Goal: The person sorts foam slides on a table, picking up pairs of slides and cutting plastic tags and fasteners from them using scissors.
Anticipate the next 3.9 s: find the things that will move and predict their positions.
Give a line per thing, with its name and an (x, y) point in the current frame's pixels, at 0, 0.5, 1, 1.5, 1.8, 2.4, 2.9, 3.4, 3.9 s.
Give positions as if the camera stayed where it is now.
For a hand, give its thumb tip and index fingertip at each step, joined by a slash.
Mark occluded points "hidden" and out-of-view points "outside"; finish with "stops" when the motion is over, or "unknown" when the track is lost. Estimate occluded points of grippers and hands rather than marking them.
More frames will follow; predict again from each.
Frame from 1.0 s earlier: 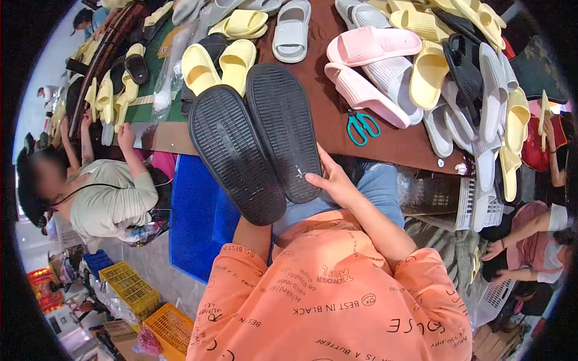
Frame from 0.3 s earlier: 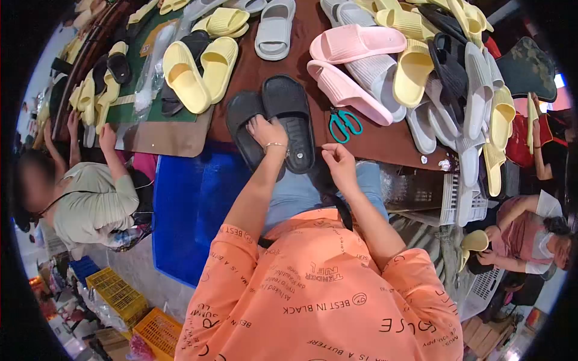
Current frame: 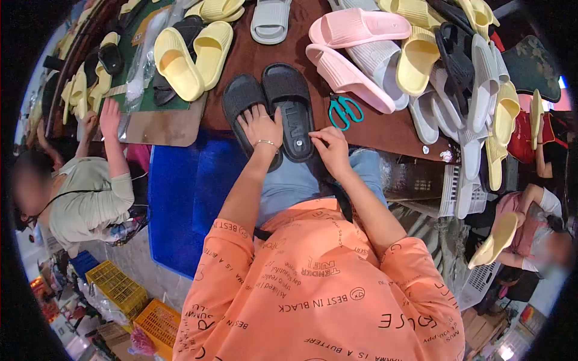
small round white sticker: (299, 143) hidden hidden hidden hidden (425, 150) (424, 149) hidden hidden
right hand: (315, 140)/(314, 134) (302, 145)/(302, 141) (304, 144)/(305, 142) (303, 145)/(303, 143) (311, 147)/(312, 144) (428, 152)/(426, 151) (425, 152)/(427, 150) (426, 149)/(425, 149) (423, 147)/(431, 148)

